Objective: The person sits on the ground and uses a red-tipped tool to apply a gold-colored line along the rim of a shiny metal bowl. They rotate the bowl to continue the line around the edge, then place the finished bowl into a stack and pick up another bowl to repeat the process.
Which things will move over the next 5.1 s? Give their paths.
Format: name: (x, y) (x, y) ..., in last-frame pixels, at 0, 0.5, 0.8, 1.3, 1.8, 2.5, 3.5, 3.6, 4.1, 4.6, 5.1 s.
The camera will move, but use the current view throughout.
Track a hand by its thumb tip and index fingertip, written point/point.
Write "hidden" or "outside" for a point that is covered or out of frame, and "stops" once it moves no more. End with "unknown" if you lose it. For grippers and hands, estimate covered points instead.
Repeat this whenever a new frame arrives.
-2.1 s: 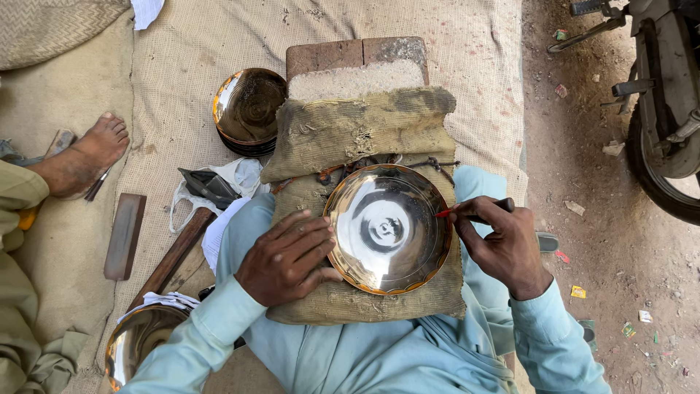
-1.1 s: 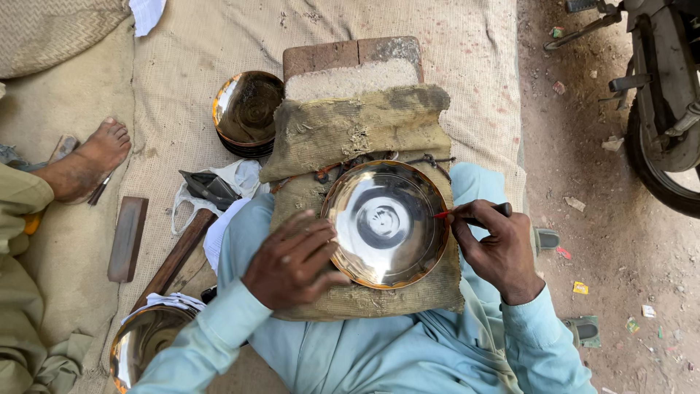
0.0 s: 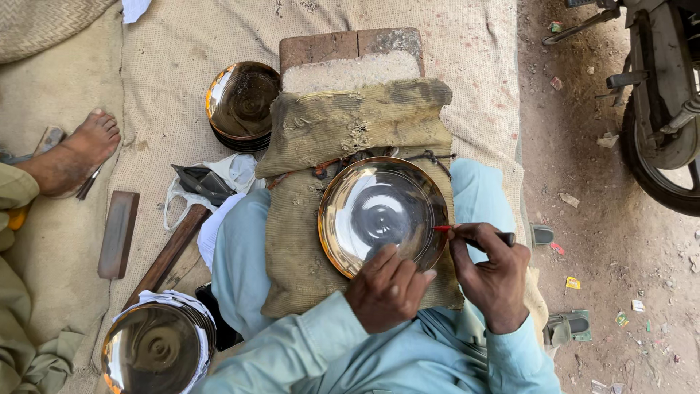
red-tipped tool with dark handle: (472, 233) (475, 209) (467, 184) (476, 195) (475, 195) (475, 198) (477, 206) (475, 202) (475, 204) (476, 227) (460, 177)
left hand: (430, 278)/(406, 288) (406, 297)/(389, 261) (329, 266)/(330, 225) (369, 283)/(334, 276) (335, 264)/(328, 229) (339, 271)/(323, 248) (363, 285)/(338, 269) (343, 271)/(326, 256) (361, 285)/(341, 261) (418, 291)/(393, 286) (327, 262)/(329, 229)
right hand: (454, 235)/(455, 231) (456, 214)/(467, 207) (450, 195)/(456, 189) (457, 203)/(464, 200) (455, 203)/(461, 199) (456, 206)/(462, 204) (455, 210)/(459, 208) (456, 207)/(459, 207) (454, 208)/(459, 206) (457, 230)/(464, 226) (445, 192)/(448, 183)

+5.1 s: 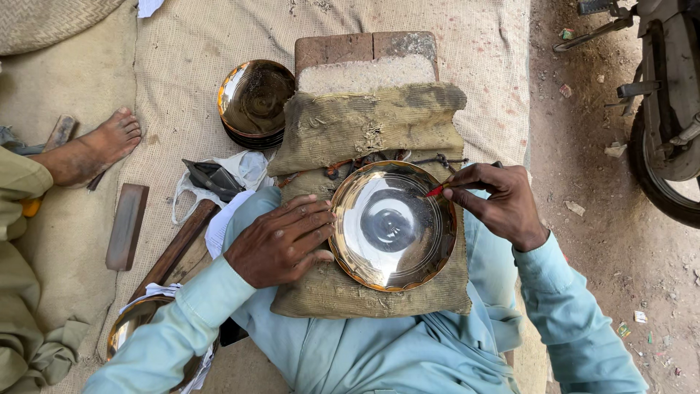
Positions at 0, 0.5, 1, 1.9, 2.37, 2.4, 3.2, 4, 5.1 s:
shiny metal bowl with gold rim: (393, 225) (392, 224) (393, 225) (392, 222) (399, 229) (398, 229) (399, 221) (402, 231) (378, 224)
red-tipped tool with dark handle: (464, 180) (465, 181) (474, 202) (476, 198) (480, 208) (479, 208) (480, 218) (481, 213) (474, 223)
left hand: (329, 261)/(333, 228) (344, 267)/(322, 252) (391, 299)/(358, 283) (363, 276)/(340, 271) (356, 279)/(337, 263) (354, 277)/(334, 264) (407, 294)/(379, 290) (368, 282)/(351, 272) (326, 214)/(315, 206)
right hand: (448, 194)/(452, 186) (449, 193)/(453, 188) (456, 210)/(461, 205) (456, 207)/(459, 202) (460, 214)/(463, 211) (460, 214)/(463, 211) (462, 222)/(464, 219) (462, 218)/(463, 214) (466, 227)/(474, 219)

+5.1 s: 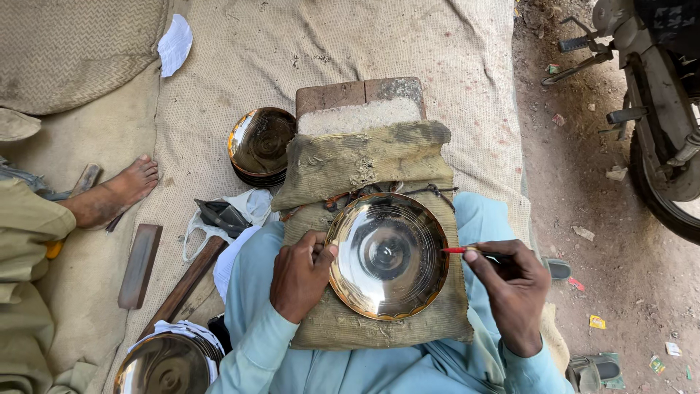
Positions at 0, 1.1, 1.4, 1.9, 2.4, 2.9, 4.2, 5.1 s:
shiny metal bowl with gold rim: (387, 256) (262, 135) stops
shiny metal bowl with gold rim: (164, 374) (164, 374) (164, 374) (158, 364) (198, 323) (340, 255) (328, 256) (338, 267)
red-tipped tool with dark handle: (479, 252) (449, 264) (447, 258) (469, 256) (469, 258) (470, 246) (434, 248) (442, 258)
left hand: (337, 247)/(327, 240) (220, 176)/(219, 179) (130, 359)/(55, 380) (209, 324)/(178, 337) (211, 314)/(193, 311) (309, 276)/(295, 240) (324, 292)/(309, 225) (338, 309)/(309, 248)
right hand: (472, 256)/(479, 248) (443, 268)/(453, 261) (443, 260)/(452, 252) (457, 259)/(460, 250) (452, 266)/(458, 255) (450, 252)/(452, 244) (412, 253)/(414, 248) (419, 263)/(426, 258)

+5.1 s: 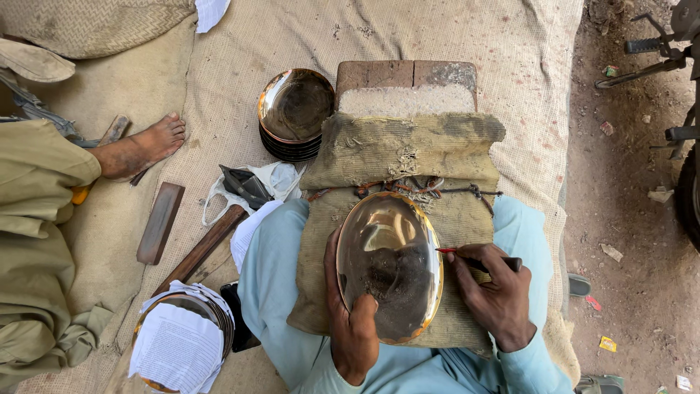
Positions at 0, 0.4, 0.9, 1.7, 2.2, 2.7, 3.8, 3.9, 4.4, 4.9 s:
red-tipped tool with dark handle: (478, 257) (477, 253) (486, 255) (481, 255) (481, 264) (481, 264) (480, 276) (479, 276) (487, 264) (484, 257)
left hand: (367, 299)/(339, 231) (370, 303)/(342, 234) (373, 306)/(339, 244) (374, 307)/(337, 250) (384, 306)/(340, 260) (385, 307)/(339, 258) (389, 308)/(342, 269) (391, 307)/(342, 266) (378, 297)/(334, 260) (381, 297)/(338, 259)
right hand: (452, 259)/(459, 255) (455, 256)/(457, 250) (460, 261)/(466, 251) (464, 268)/(460, 259) (453, 261)/(461, 258) (459, 271)/(460, 264) (457, 285)/(459, 276) (457, 285)/(459, 277) (461, 262)/(471, 255) (457, 253)/(464, 250)

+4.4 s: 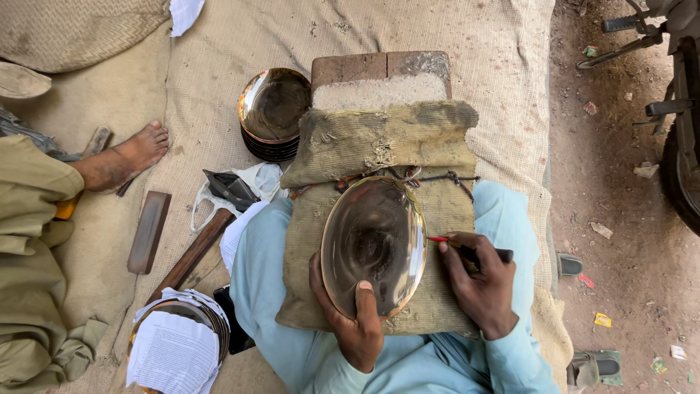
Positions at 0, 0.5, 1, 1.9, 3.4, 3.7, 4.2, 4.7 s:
left hand: (363, 285)/(319, 252) (367, 285)/(323, 251) (368, 287)/(323, 254) (371, 288)/(322, 260) (369, 288)/(323, 262) (368, 286)/(323, 261) (370, 285)/(321, 261) (374, 285)/(325, 266)
right hand: (444, 247)/(454, 239) (439, 238)/(446, 235) (441, 246)/(446, 241) (442, 258)/(448, 255) (437, 242)/(446, 239) (433, 241)/(440, 241) (446, 257)/(446, 251) (434, 253)/(443, 253)

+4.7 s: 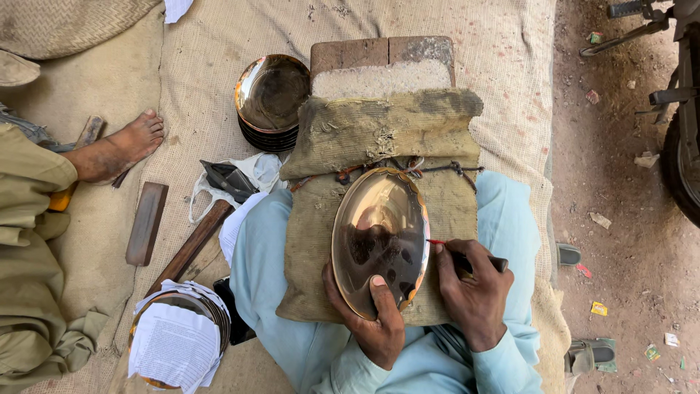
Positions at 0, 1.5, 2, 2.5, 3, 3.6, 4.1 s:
red-tipped tool with dark handle: (467, 253) (470, 235) (471, 237) (469, 247) (467, 250) (472, 240) (471, 240)
left hand: (377, 281)/(326, 261) (372, 280)/(324, 251) (372, 280)/(324, 252) (377, 282)/(326, 261) (372, 279)/(323, 245) (377, 283)/(332, 251) (377, 282)/(329, 252)
right hand: (439, 247)/(447, 247) (443, 234)/(450, 232) (446, 243)/(453, 237) (444, 246)/(448, 243) (446, 260)/(449, 254) (445, 237)/(453, 234) (447, 248)/(452, 242)

